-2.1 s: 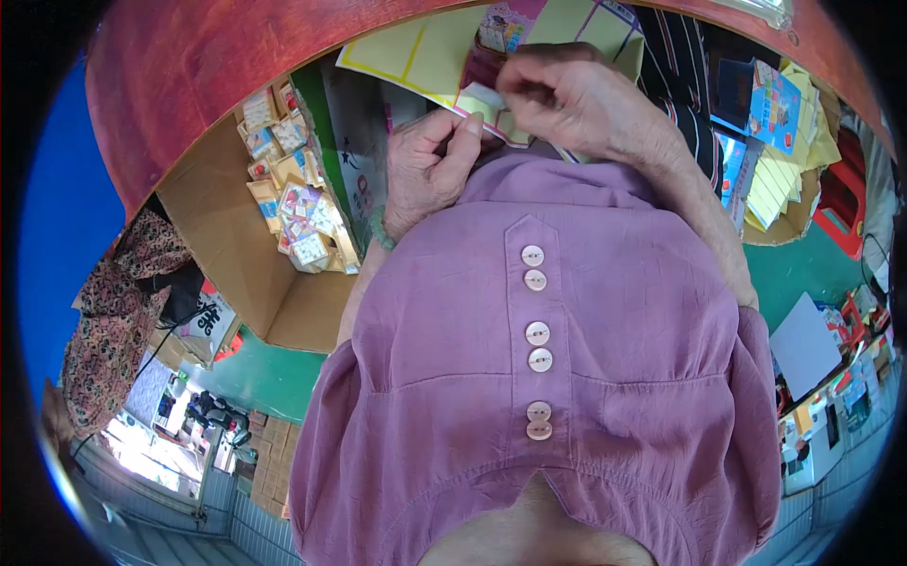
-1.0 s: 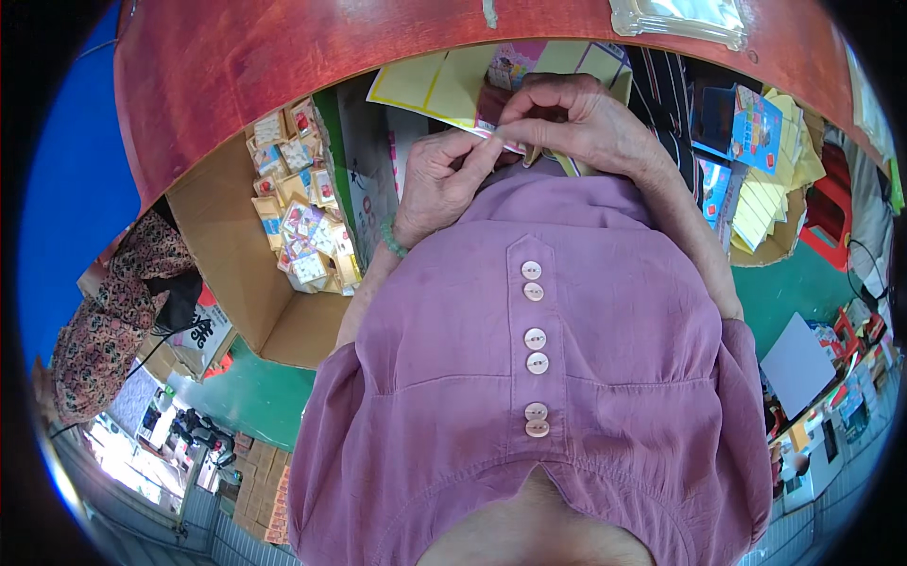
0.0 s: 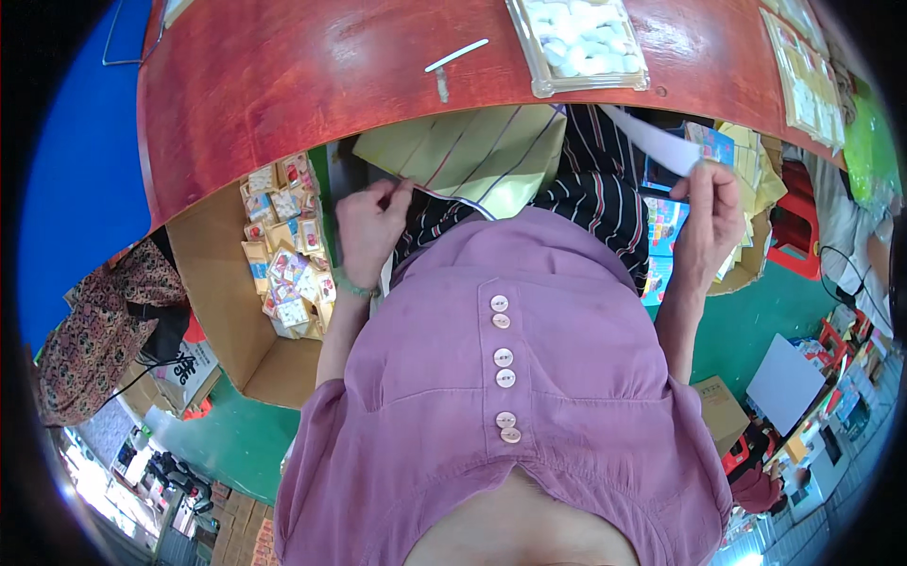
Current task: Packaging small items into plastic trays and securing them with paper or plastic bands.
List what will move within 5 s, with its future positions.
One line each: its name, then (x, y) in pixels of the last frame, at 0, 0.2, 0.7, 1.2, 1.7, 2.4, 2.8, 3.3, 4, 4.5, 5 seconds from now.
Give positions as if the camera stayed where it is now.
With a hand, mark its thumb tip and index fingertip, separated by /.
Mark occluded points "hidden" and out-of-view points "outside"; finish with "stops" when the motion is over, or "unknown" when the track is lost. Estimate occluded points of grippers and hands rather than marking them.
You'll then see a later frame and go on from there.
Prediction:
pink printed label strip: (655, 140) (619, 158) (451, 167) (406, 214) (441, 235) (557, 66) outside outside outside outside outside
yellow sticker backing sheet: (471, 153) (507, 146) stops
left hand: (408, 187)/(402, 194) (436, 199)/(440, 207) (445, 199)/(464, 211) (369, 262)/(368, 269) (367, 294)/(365, 299) (455, 77)/(410, 120) outside/(460, 14) outside/(460, 8) outside/(461, 5) outside/(438, 18) outside/(440, 15)
right hand: (700, 171)/(691, 170) (634, 183)/(646, 190) (463, 222)/(469, 213) (529, 165)/(522, 154) (523, 172)/(523, 176) (683, 63)/(682, 72) outside/(667, 12) outside/(655, 9) (639, 0)/(650, 10) outside outside

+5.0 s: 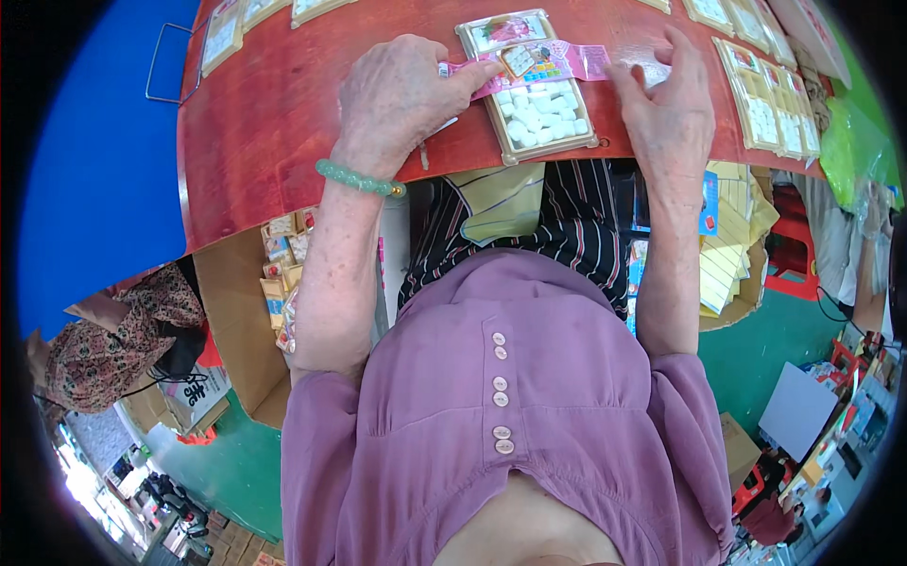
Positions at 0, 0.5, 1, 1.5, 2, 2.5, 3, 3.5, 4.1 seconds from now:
pink printed label strip: (530, 64) (533, 75) (542, 84) (535, 79) (522, 86) (500, 97) (488, 98) (540, 217) (542, 232)
cream plastic tray of white pieces with strawberry picture: (529, 85) (527, 87) (543, 101) (536, 98) (526, 100) (507, 117) (520, 120) (521, 205) (552, 226)
left hand: (492, 75)/(435, 94) (506, 90)/(448, 109) (515, 103)/(452, 116) (513, 95)/(453, 108) (502, 104)/(456, 101) (479, 112)/(441, 120) (479, 114)/(425, 135) (500, 258)/(505, 189) (516, 269)/(428, 174)
right hand: (620, 62)/(647, 43) (514, 144)/(546, 78) (564, 145)/(599, 92) (582, 92)/(600, 62) (510, 50)/(572, 46) (517, 83)/(558, 67) (515, 89)/(509, 53) (563, 227)/(518, 139) (576, 244)/(566, 162)

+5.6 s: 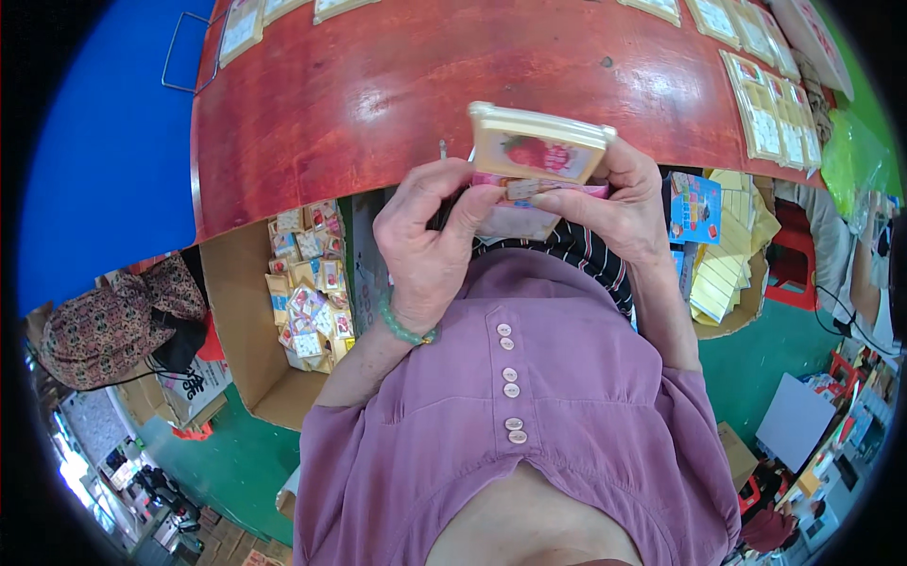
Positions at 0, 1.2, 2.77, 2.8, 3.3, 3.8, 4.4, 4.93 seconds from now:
pink printed label strip: (527, 190) (503, 189) (499, 313) (499, 313) (495, 309) (510, 311) (526, 305) (533, 295)
cream plastic tray of white pieces with strawberry picture: (536, 167) (501, 177) (553, 330) (552, 331) (549, 320) (550, 323) (559, 318) (552, 311)
left hand: (497, 195)/(477, 172) (479, 207)/(461, 150) (497, 292)/(500, 284) (498, 294)/(503, 286) (490, 296)/(501, 281) (504, 296)/(513, 280) (519, 291)/(523, 276) (535, 271)/(542, 222)
right hand: (542, 206)/(543, 142) (530, 185)/(571, 167) (555, 333)/(543, 302) (554, 334)/(541, 303) (544, 322)/(523, 289) (541, 329)/(517, 297) (540, 322)/(525, 295) (555, 318)/(539, 290)

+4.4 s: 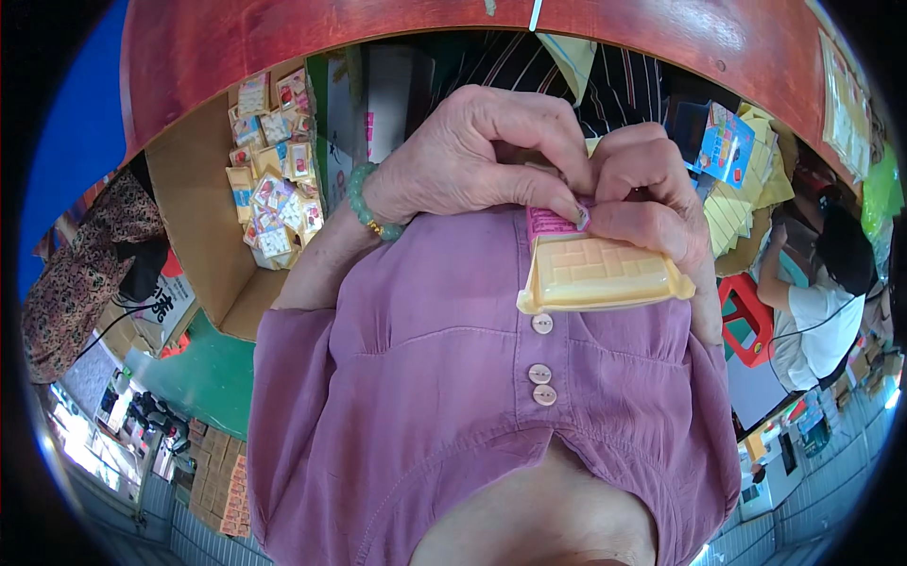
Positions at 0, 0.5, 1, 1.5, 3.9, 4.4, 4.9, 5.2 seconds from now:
pink printed label strip: (556, 221) (564, 209) (561, 201) (531, 183) (291, 93) stops
yellow sticker backing sheet: (570, 61) (570, 61) (570, 61) hidden (465, 85) (469, 84) (464, 88) (492, 80)
cream plastic tray of white pieces with strawberry picture: (598, 248) (588, 234) (584, 247) (559, 217) (282, 90) stops
left hand: (567, 213)/(578, 195) (600, 195)/(615, 128) (588, 168)/(615, 137) (546, 213)/(581, 174) (491, 164)/(495, 142) (448, 146)/(456, 133) (509, 160)/(504, 136) (525, 161)/(512, 146)
right hand: (585, 257)/(582, 225) (599, 251)/(597, 220) (599, 260)/(599, 235) (570, 242)/(594, 196) unknown

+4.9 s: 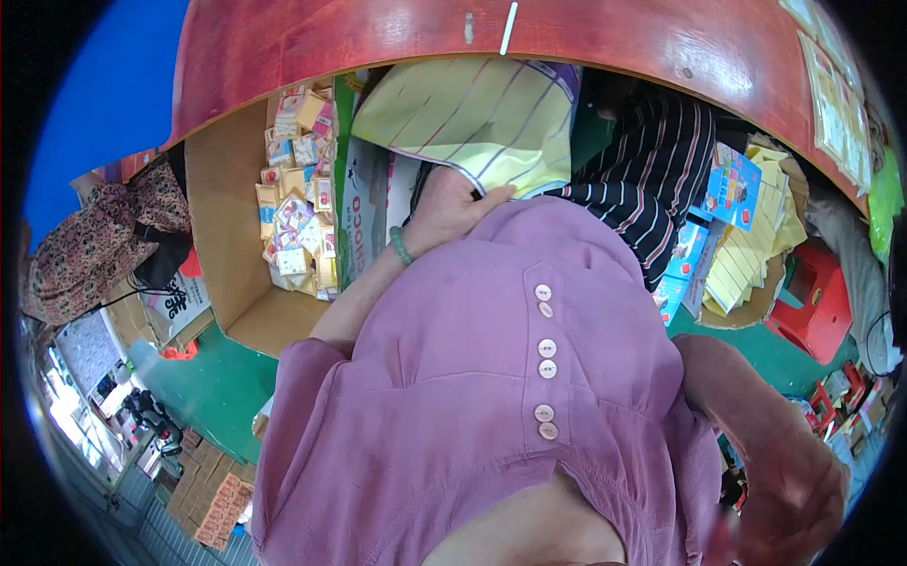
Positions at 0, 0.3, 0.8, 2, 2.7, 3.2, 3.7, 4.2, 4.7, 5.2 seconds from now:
yellow sticker backing sheet: (475, 123) (501, 117) (498, 114) (514, 128) (535, 127) (510, 115) (485, 117) (544, 120) (680, 165) (697, 203)
yellow printed label strip: hidden hidden hidden (435, 68) (442, 80) hidden hidden hidden (693, 140) (682, 189)
left hand: (511, 190)/(509, 170) (527, 193)/(517, 181) (434, 101)/(426, 92) (463, 107)/(463, 89) (480, 115)/(481, 105) (453, 52)/(448, 31) (436, 10)/outside (566, 54)/(559, 35) (637, 153)/(636, 156) (664, 207)/(672, 212)
right hand: (754, 530)/outside (575, 176)/(578, 106) (522, 189)/(522, 140) (594, 169)/(596, 151) (631, 162)/(626, 155) (575, 105)/(590, 71) (504, 167)/(535, 126) (518, 182)/(514, 172) (634, 296)/(627, 278) (649, 232)/(677, 194)

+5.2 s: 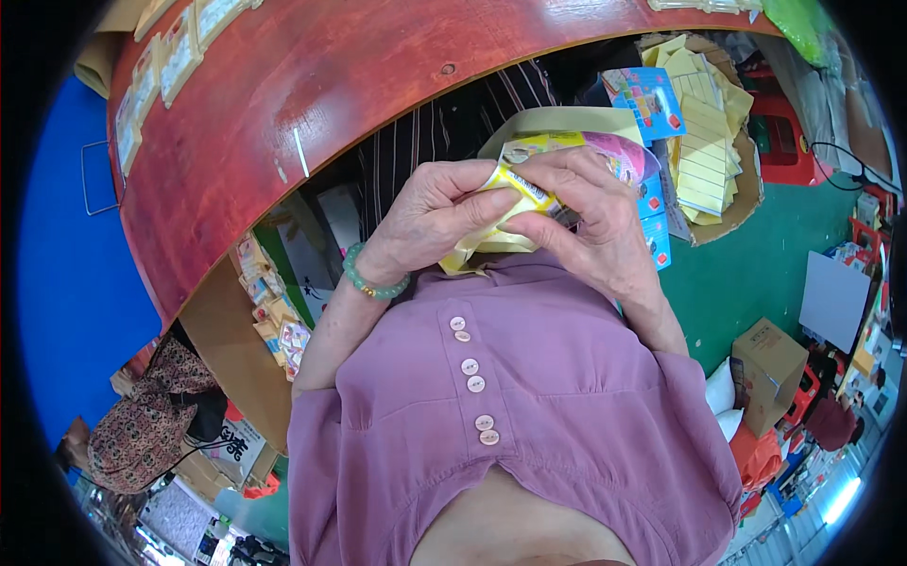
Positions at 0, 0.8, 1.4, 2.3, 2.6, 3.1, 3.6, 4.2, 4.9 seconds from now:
yellow sticker backing sheet: (553, 163) (540, 148) (534, 160) (554, 159) (571, 154) (545, 162) (579, 157) (570, 138) (518, 109)
yellow printed label strip: (524, 163) (495, 138) (488, 148) (515, 140) (529, 132) (703, 71) (757, 13) (798, 56) hidden
left hand: (510, 194)/(532, 188) (496, 203)/(511, 188) (481, 201)/(490, 203) (487, 207)/(492, 206) (491, 205)/(492, 205) (450, 168)/(460, 173) (531, 148)/(527, 155) (512, 127)/(508, 124) (435, 193)/(434, 154)
right hand: (521, 222)/(522, 171) (520, 207)/(517, 181) (515, 210)/(508, 193) (519, 223)/(524, 181) (515, 200)/(518, 186) (793, 84)/(779, 69) unknown

